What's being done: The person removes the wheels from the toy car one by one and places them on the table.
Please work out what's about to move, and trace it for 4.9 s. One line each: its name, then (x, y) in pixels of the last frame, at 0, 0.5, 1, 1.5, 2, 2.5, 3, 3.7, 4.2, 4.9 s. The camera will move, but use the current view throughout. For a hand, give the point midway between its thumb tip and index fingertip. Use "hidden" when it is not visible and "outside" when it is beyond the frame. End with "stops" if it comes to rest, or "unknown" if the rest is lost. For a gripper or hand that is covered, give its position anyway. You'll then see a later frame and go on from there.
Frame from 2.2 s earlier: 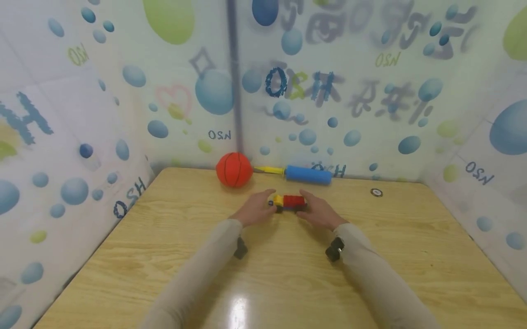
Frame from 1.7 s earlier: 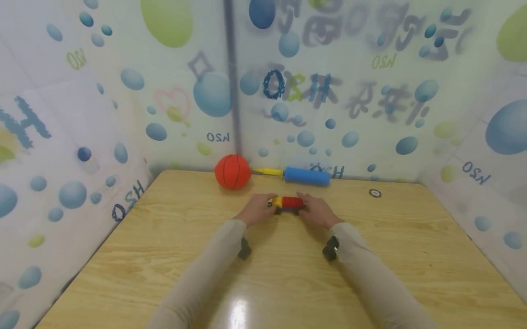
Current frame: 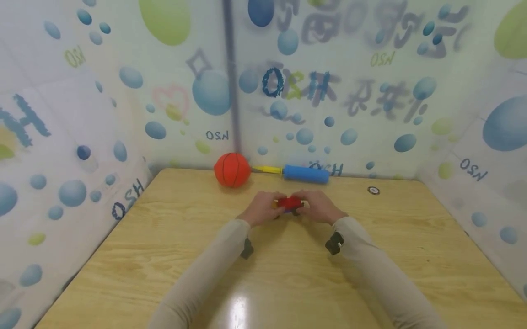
red, yellow and blue toy car: (287, 204) (286, 202) (282, 199) (284, 201) (286, 203) (284, 205) (285, 206) (283, 208) (281, 211) (275, 204)
small black toy wheel: (296, 211) (295, 204) (293, 194) (296, 194) (295, 194) (293, 194) (294, 195) (293, 197) (293, 201) (297, 196)
left hand: (283, 204) (280, 201) (276, 195) (280, 198) (284, 193) (284, 193) (285, 194) (285, 197) (283, 200) (276, 192)
right hand: (288, 206) (292, 198) (289, 192) (290, 195) (289, 194) (287, 195) (287, 194) (285, 198) (283, 201) (291, 196)

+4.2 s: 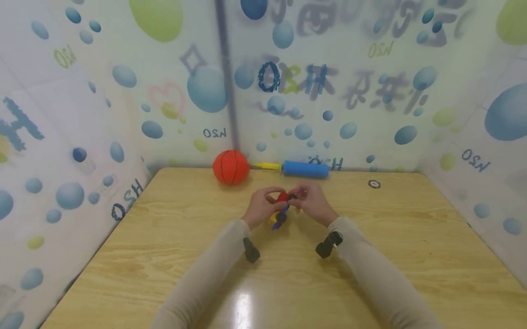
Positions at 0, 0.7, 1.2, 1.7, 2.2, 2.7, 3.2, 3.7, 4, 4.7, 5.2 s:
small black toy wheel: (291, 197) (296, 193) (302, 198) (305, 199) stops
left hand: (282, 197) (274, 189) stops
right hand: (282, 198) (290, 193) (298, 199) (301, 199) (301, 197) (300, 194) (296, 195) (285, 203) (279, 208) (275, 211) (274, 212)

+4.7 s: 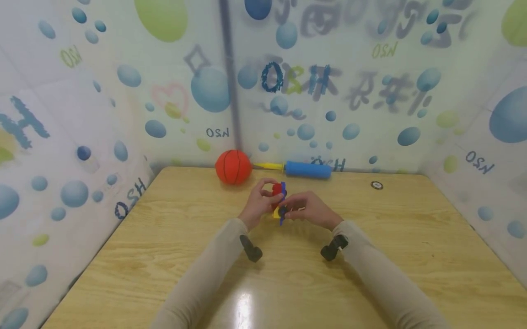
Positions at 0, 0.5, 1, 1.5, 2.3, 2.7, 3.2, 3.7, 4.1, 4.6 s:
small black toy wheel: (283, 211) (283, 212) (283, 212) (282, 213) (280, 211) (279, 211) (286, 201) (300, 198) (311, 194) (319, 195)
right hand: (277, 211) (277, 212) (275, 213) (275, 215) (273, 212) (270, 211) (280, 200) (297, 198) (309, 193) (318, 192)

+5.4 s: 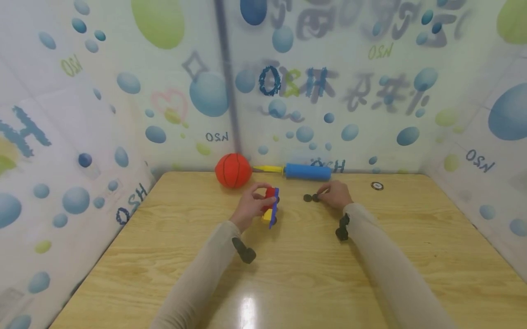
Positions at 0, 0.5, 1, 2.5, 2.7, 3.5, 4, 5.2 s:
small black toy wheel: (275, 219) (276, 219) (277, 219) hidden hidden (286, 213) (291, 214) (287, 195)
left hand: (269, 193) (270, 192) (268, 191) (265, 186) (263, 185) (272, 198) (282, 208) (277, 196)
right hand: (314, 195) (312, 191) (295, 195) (271, 213) (271, 212) (283, 201) (287, 202) (284, 194)

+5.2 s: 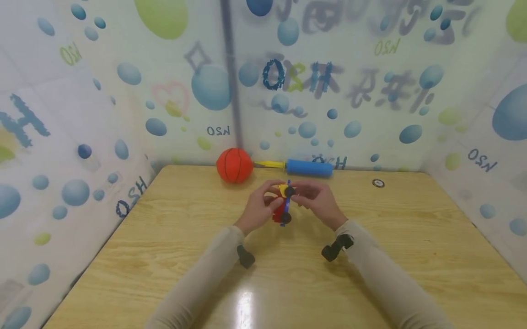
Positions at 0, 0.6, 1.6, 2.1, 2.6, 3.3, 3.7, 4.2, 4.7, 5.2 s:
small black toy wheel: (289, 192) (289, 190) (290, 191) (292, 194) (292, 191) (299, 188) (310, 189) (319, 190) (327, 192) (329, 195)
right hand: (286, 191) (284, 188) (283, 192) (284, 196) (285, 192) (292, 186) (306, 186) (314, 188) (324, 192) (326, 194)

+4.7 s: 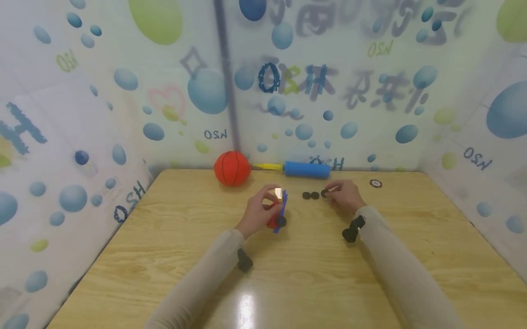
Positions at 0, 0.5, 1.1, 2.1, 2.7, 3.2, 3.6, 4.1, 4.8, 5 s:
right hand: (322, 193) (324, 195) (322, 193) (284, 195) stops

